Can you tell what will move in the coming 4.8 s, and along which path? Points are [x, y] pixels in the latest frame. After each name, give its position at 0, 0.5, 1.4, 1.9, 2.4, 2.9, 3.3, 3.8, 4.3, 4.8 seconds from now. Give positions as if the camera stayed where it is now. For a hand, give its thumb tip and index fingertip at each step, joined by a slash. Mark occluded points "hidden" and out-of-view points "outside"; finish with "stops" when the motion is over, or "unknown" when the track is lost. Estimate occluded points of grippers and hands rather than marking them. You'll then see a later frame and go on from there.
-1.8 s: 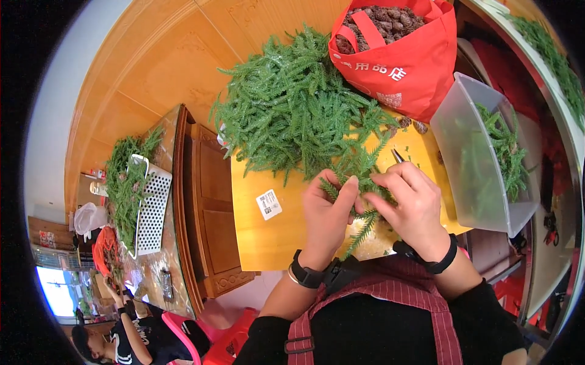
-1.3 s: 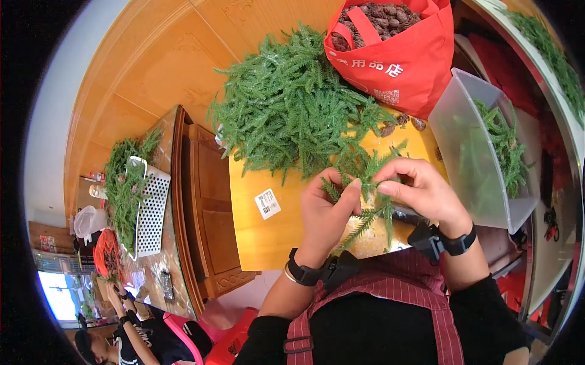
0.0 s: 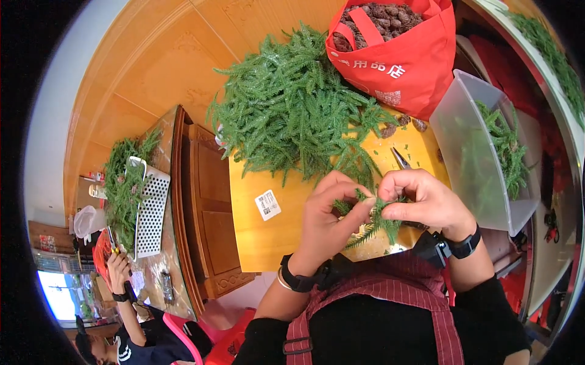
green artificial pine sprig: [375, 214] [370, 209] [365, 207] [351, 197] [365, 192] [371, 198] [379, 211] [370, 216] stops
left hand: [367, 200]/[368, 196] [362, 193]/[355, 204] [356, 194]/[356, 195] [345, 188]/[345, 183] [355, 204]/[356, 195] [359, 194]/[357, 195] [367, 204]/[366, 198] [365, 201]/[363, 199] [364, 206]/[365, 200] [364, 209]/[366, 201]
right hand: [384, 210]/[384, 204] [375, 206]/[380, 195] [369, 202]/[374, 190] [366, 187]/[373, 181] [375, 202]/[369, 196] [387, 194]/[373, 191] [387, 196]/[377, 204] [380, 213]/[389, 203] [386, 218]/[385, 207] [381, 224]/[385, 210]

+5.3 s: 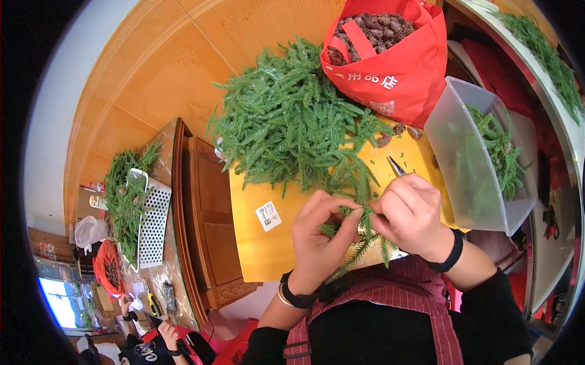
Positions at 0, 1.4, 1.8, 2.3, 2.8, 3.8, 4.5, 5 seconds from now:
green artificial pine sprig: [364, 224] [375, 219] [375, 219] [376, 214] [368, 192] [357, 172] [364, 175] [361, 175]
yellow and black needle-nose pliers: [399, 171] [399, 171] [399, 171] [399, 171] [404, 181] [420, 215] [410, 232] [410, 232]
left hand: [358, 214]/[355, 206] [360, 228]/[364, 219] [363, 213]/[358, 209] [373, 213]/[370, 200] [353, 220]/[364, 209] [351, 219]/[357, 213] [353, 220]/[356, 220] [354, 217]/[354, 220]
right hand: [377, 210]/[381, 208] [382, 231]/[379, 220] [381, 217]/[382, 208] [388, 206]/[391, 194] [405, 195]/[416, 175] [433, 241]/[423, 225] [430, 256]/[429, 244] [429, 256]/[422, 247]

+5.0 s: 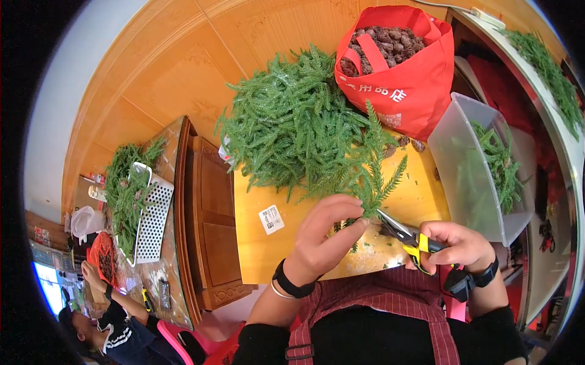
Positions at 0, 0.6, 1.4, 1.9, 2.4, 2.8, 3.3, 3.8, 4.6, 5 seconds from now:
yellow and black needle-nose pliers: [413, 239] [410, 237] [413, 241] [412, 238] [410, 234] [412, 232] [409, 225] [408, 230] [433, 226] [422, 228]
left hand: [360, 223]/[361, 226] [360, 222]/[355, 222] [358, 223]/[359, 226] [359, 223]/[359, 225] [361, 225]/[362, 226] [363, 219]/[360, 223] [360, 214]/[352, 212] [361, 207]/[353, 207] [356, 205]/[355, 196] [364, 214]/[367, 216]
right hand: [430, 263]/[424, 255] [423, 262]/[427, 249] [431, 261]/[421, 258] [426, 259]/[425, 252] [425, 258]/[423, 250] [425, 257]/[427, 249] [416, 242]/[429, 233] [413, 258]/[420, 247] [438, 249]/[448, 240] [430, 253]/[439, 243]

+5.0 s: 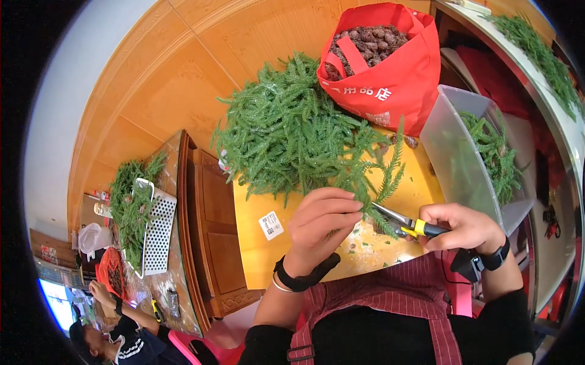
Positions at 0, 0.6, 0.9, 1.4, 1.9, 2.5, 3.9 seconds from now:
left hand: [355, 215]/[356, 216] [358, 210]/[370, 209] [359, 215]/[370, 213] [358, 216]/[368, 213] [361, 214]/[368, 214] [359, 211]/[366, 211] [357, 217]/[370, 215]
right hand: [425, 250]/[434, 238] [420, 251]/[426, 240] [421, 254]/[418, 246] [421, 252]/[418, 244] [423, 251]/[415, 244] [424, 252]/[422, 245] [423, 254]/[419, 248]

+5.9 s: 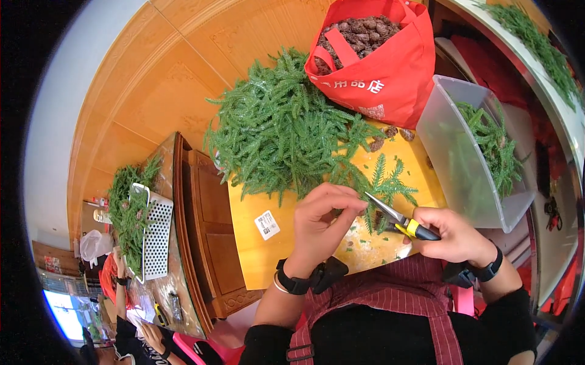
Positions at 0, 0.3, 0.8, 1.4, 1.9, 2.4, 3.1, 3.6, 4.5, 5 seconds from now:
green artificial pine sprig: [375, 192] [371, 188] [365, 184] [364, 193] [357, 223] [344, 193] [341, 194] [345, 198] [353, 208] [334, 214]
yellow and black needle-nose pliers: [405, 224] [403, 226] [402, 225] [401, 225] [399, 242] [390, 235] [384, 224] [382, 214] [377, 206] [402, 191]
left hand: [359, 208]/[363, 205] [356, 208]/[362, 205] [355, 209]/[366, 206] [358, 214]/[352, 190] [354, 218]/[361, 202] [337, 193]/[332, 187] [330, 195]/[323, 196] [344, 199]/[337, 199] [357, 201]/[352, 200] [329, 204]/[324, 200]
right hand: [414, 247]/[419, 241] [409, 251]/[412, 244] [407, 252]/[407, 245] [409, 249]/[399, 244] [415, 262]/[399, 257] [401, 258]/[405, 249] [391, 249]/[400, 243] [391, 243]/[400, 234] [387, 226]/[398, 225] [411, 206]/[422, 202]

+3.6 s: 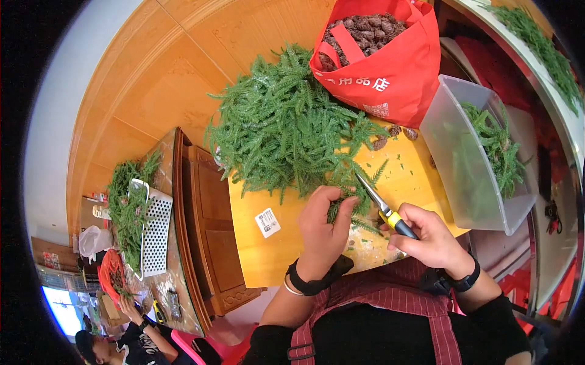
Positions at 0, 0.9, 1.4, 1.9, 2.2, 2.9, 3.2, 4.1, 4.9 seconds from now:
green artificial pine sprig: [349, 197] [357, 207] [336, 213] [319, 204] stops
yellow and black needle-nose pliers: [388, 214] [382, 206] [406, 190] [401, 179] stops
small brown pine cone: [378, 142] [378, 142] [378, 142] [378, 142] [379, 143] [392, 158] [398, 177] [376, 207] [370, 190]
thin piece of wire: hidden hidden hidden hidden hidden [368, 218] [356, 216] [363, 211] [368, 198]
left hand: [347, 198]/[341, 197] [360, 200]/[356, 199] [332, 203]/[326, 198] [361, 217]/[362, 207] [369, 223]/[367, 221] [354, 219]/[353, 217] [335, 215]/[333, 217] [354, 212]/[350, 212] [354, 186]/[365, 179]
right hand: [393, 242]/[403, 234] [389, 226]/[401, 225] [413, 205]/[424, 202] [406, 183]/[409, 175] [386, 150]/[378, 141] [397, 162]/[399, 153] [400, 176]/[401, 165] [390, 199]/[380, 191] [381, 198]/[383, 185]

